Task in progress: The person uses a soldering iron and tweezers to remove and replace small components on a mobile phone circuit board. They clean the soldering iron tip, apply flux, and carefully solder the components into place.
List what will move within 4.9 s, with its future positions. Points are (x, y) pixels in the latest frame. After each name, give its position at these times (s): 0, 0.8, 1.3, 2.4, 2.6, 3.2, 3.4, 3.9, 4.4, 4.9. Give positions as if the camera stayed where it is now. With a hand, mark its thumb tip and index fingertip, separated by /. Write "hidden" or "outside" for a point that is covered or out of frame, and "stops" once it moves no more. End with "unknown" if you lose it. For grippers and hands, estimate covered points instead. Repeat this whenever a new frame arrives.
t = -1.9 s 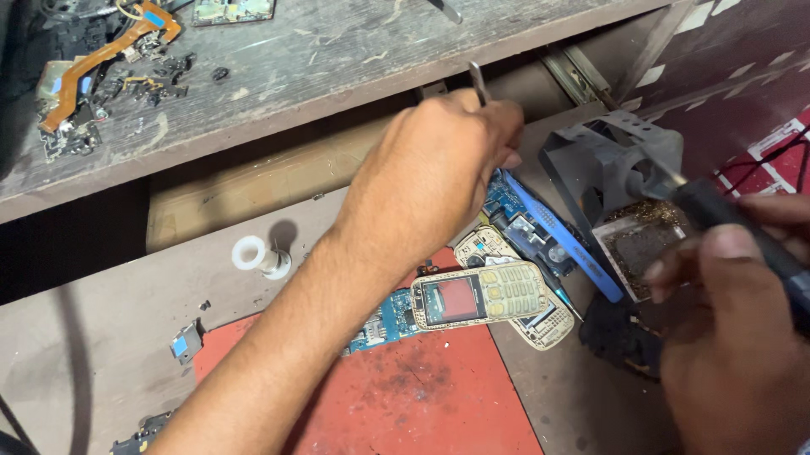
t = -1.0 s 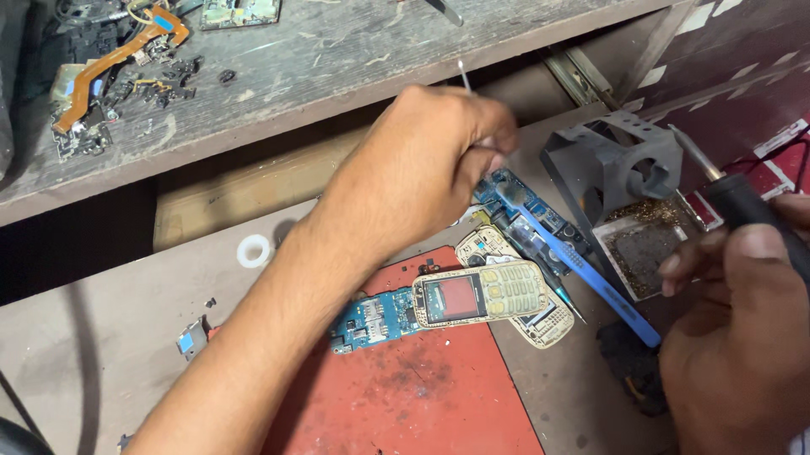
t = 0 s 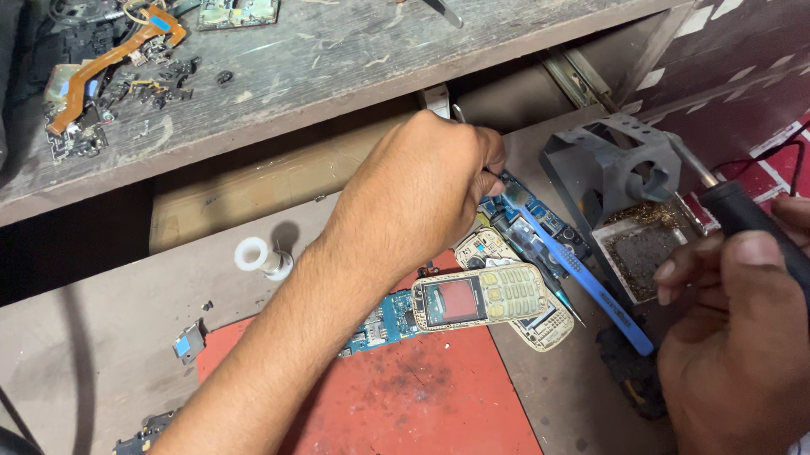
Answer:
black-handled soldering iron: (764, 234) (722, 240) (732, 238) (783, 250) (755, 255) (611, 313) (604, 320) (610, 324) stops
metal tweezers: (476, 149) (415, 332) (373, 258) (537, 167) (438, 141) (362, 274) (372, 294) (401, 309) (404, 324) (397, 327)
beige phone front housing with keypad: (480, 297) (480, 297) (480, 297) (548, 253) (533, 239) stops
left hand: (463, 175)/(482, 174) (384, 349)/(411, 344) (382, 305)/(415, 289) (528, 240)/(564, 192) (406, 234)/(480, 156) (390, 311)/(390, 285) (392, 328)/(392, 308) (406, 335)/(409, 314) (412, 352)/(408, 336) (417, 360)/(404, 329)
right hand: (749, 251)/(763, 212) (710, 256)/(720, 223) (716, 252)/(731, 216) (772, 279)/(774, 241) (738, 283)/(745, 252) (554, 298)/(553, 260) (546, 310)/(548, 267) (548, 308)/(549, 266) stops

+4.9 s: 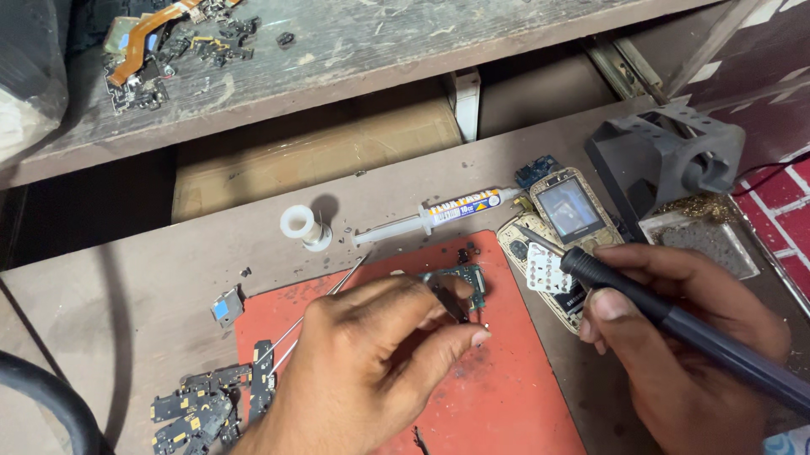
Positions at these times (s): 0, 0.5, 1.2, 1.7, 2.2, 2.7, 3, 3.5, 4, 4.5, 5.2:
black-handled soldering iron: (668, 317) (670, 317) (673, 396) (678, 397) (675, 399) (676, 397) (670, 397) (670, 399) (662, 406) (668, 406) (674, 404)
metal tweezers: (451, 307) (463, 319) (403, 267) (400, 264) (397, 266) (398, 263) (396, 263) (396, 264) (395, 265) (396, 264) (390, 270)
left hand: (470, 341)/(458, 309) (475, 347)/(471, 309) (401, 274)/(405, 255) (402, 273)/(407, 257) (400, 271)/(402, 255) (399, 270)/(401, 252) (400, 272)/(402, 255) (401, 272)/(404, 258) (400, 272)/(406, 258) (400, 274)/(402, 257) (406, 280)/(406, 267)
right hand: (605, 296)/(607, 257) (609, 297)/(610, 258) (601, 385)/(595, 344) (599, 381)/(619, 339) (591, 375)/(609, 336) (593, 382)/(612, 334) (590, 381)/(611, 336) (590, 383)/(605, 336) (573, 381)/(596, 343) (576, 377)/(601, 341) (587, 373)/(608, 342)

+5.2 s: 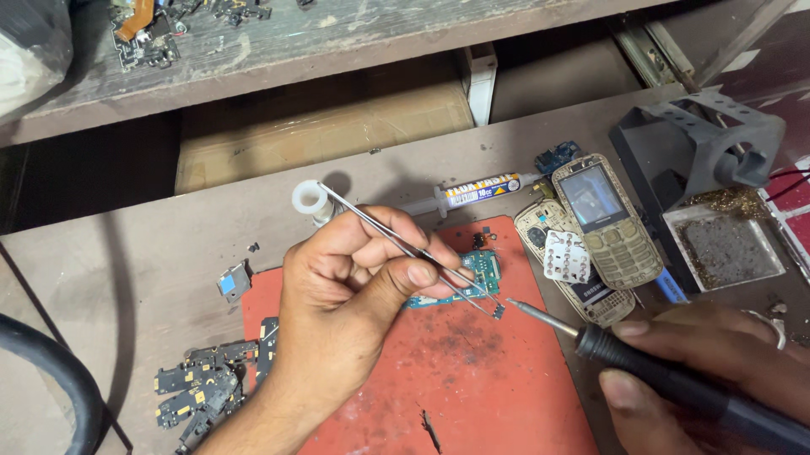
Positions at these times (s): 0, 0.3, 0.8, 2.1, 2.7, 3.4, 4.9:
black-handled soldering iron: (699, 394) (699, 389) (699, 393) (703, 394) (699, 397) (685, 405) (685, 404)
right hand: (605, 360)/(631, 329) (612, 355)/(634, 324) (608, 363)/(632, 329) (608, 362)/(633, 332) (603, 361)/(629, 334) (588, 366)/(614, 333) (588, 364)/(618, 331)

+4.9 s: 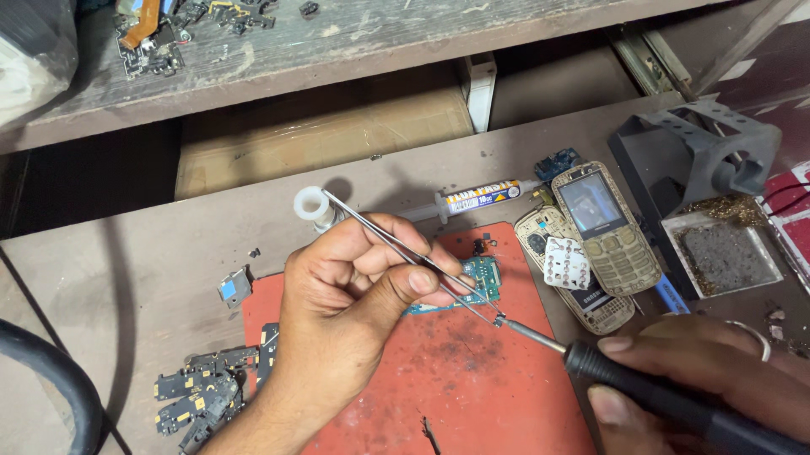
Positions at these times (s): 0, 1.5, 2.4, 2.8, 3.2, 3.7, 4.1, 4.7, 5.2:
black-handled soldering iron: (685, 411) (691, 404) (685, 406) (691, 407) (687, 402) (729, 374) (748, 366) (752, 367) (755, 368)
metal tweezers: (409, 253) (409, 252) (408, 252) (409, 251) (410, 252) (411, 252) (507, 268) (517, 252) (501, 236)
tiny black component: (499, 320) (500, 319) (498, 321) (497, 319) (498, 320) (488, 312) (494, 304) (504, 292) (512, 283)
left hand: (426, 267)/(424, 252) (426, 265)/(423, 249) (424, 267)/(424, 249) (422, 266)/(423, 249) (427, 265)/(424, 250) (437, 276)/(442, 263) (511, 297)/(497, 283) (529, 286)/(510, 253) (514, 256)/(515, 236)
right hand: (588, 370)/(617, 338) (599, 367)/(627, 338) (590, 371)/(620, 335) (596, 367)/(623, 339) (591, 363)/(619, 332) (651, 341)/(681, 303) (683, 342)/(706, 308) (679, 344)/(701, 307) (686, 341)/(710, 306)

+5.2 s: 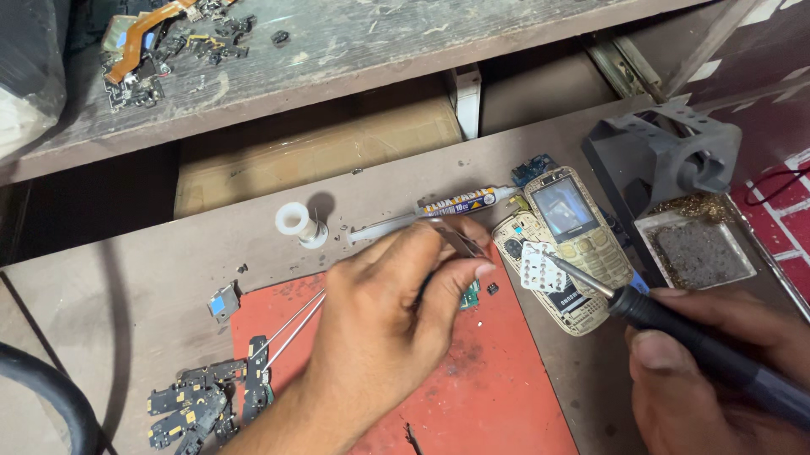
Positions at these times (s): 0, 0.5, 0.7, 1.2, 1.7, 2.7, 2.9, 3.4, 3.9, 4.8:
black-handled soldering iron: (719, 361) (635, 322) (609, 301) (589, 293) (586, 313) stops
metal tweezers: (461, 243) (345, 238) (352, 248) (360, 252) (352, 252) stops
left hand: (474, 262)/(474, 242) (372, 256)/(372, 242) (374, 267)/(373, 254) stops
right hand: (653, 337)/(677, 302) (556, 312)/(565, 273) (537, 299)/(539, 264) (516, 292)/(516, 259) (508, 303)/(506, 275) (510, 300)/(506, 270) (510, 299)/(507, 268) (511, 306)/(503, 279) (508, 300)/(502, 272) (509, 300)/(503, 272)

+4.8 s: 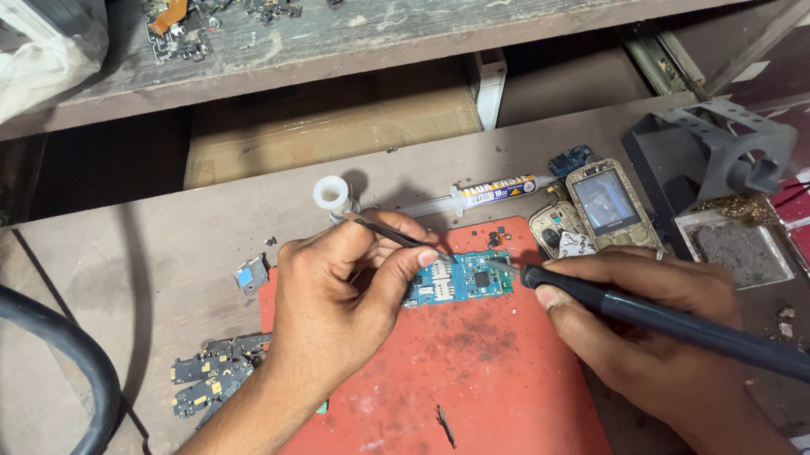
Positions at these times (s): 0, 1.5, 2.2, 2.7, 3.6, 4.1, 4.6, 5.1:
black-handled soldering iron: (639, 312) (642, 314) (655, 309) (641, 313) (641, 314) outside outside outside
metal tweezers: (396, 235) (394, 236) (394, 236) (394, 236) (393, 236) (417, 246) (759, 118) (710, 133)
left hand: (422, 249)/(420, 240) (423, 249)/(419, 239) (422, 250)/(418, 242) (422, 250)/(418, 242) (420, 249)/(416, 245) (444, 261)/(430, 267) (716, 144)/(740, 117) (706, 148)/(720, 120)
right hand: (557, 293)/(552, 265) (555, 297)/(548, 269) (567, 288)/(569, 257) (551, 298)/(547, 265) (556, 297)/(548, 266) outside (793, 228)/outside (760, 218)/(770, 193)

